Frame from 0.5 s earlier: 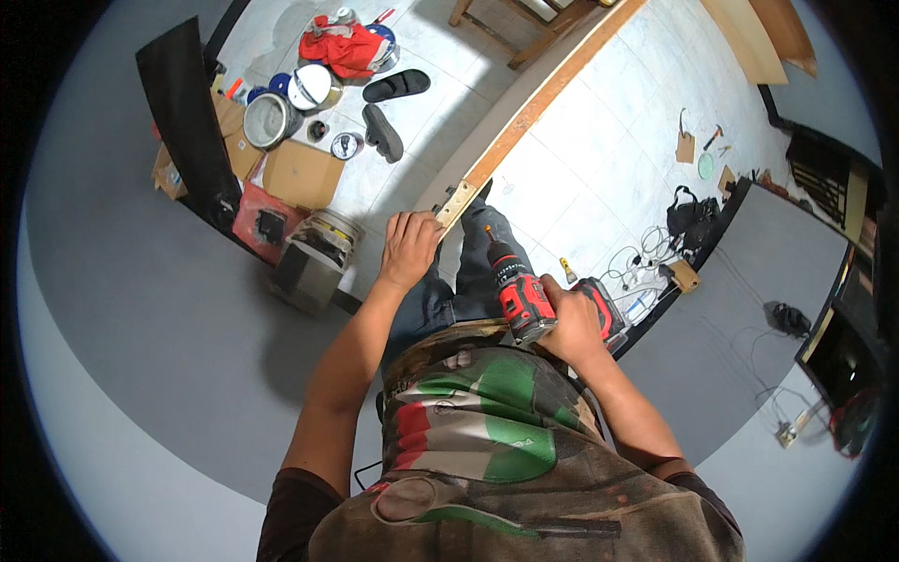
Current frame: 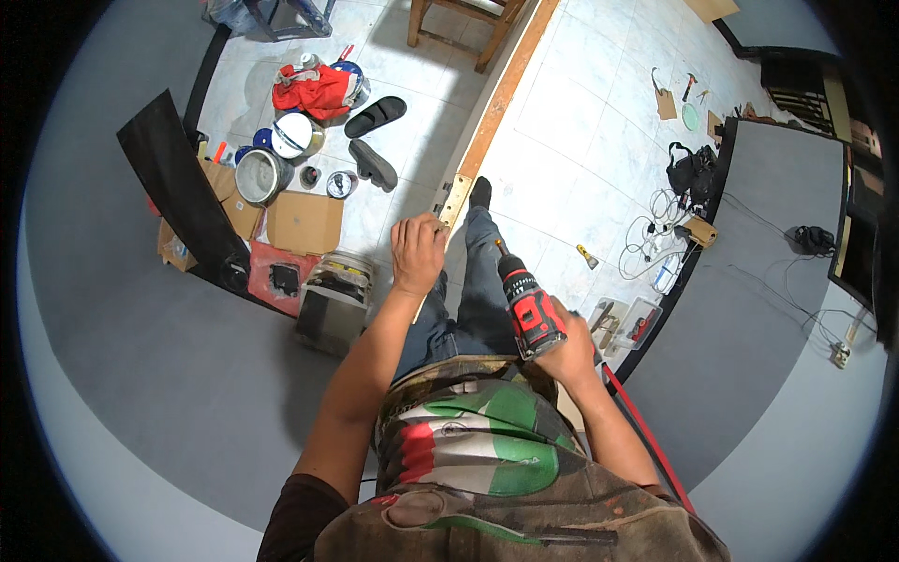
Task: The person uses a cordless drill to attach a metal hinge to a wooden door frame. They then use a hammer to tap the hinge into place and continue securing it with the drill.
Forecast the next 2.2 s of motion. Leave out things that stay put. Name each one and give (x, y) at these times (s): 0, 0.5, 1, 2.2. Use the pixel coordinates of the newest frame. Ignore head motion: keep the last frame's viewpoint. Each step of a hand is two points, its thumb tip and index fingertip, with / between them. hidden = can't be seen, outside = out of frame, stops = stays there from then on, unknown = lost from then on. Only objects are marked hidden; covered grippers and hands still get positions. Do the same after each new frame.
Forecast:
red and black cordless drill: (535, 315) (512, 353) (522, 345) (505, 346)
right hand: (524, 338)/(539, 304) (504, 369)/(522, 338) (511, 360)/(530, 329) (498, 361)/(515, 338)

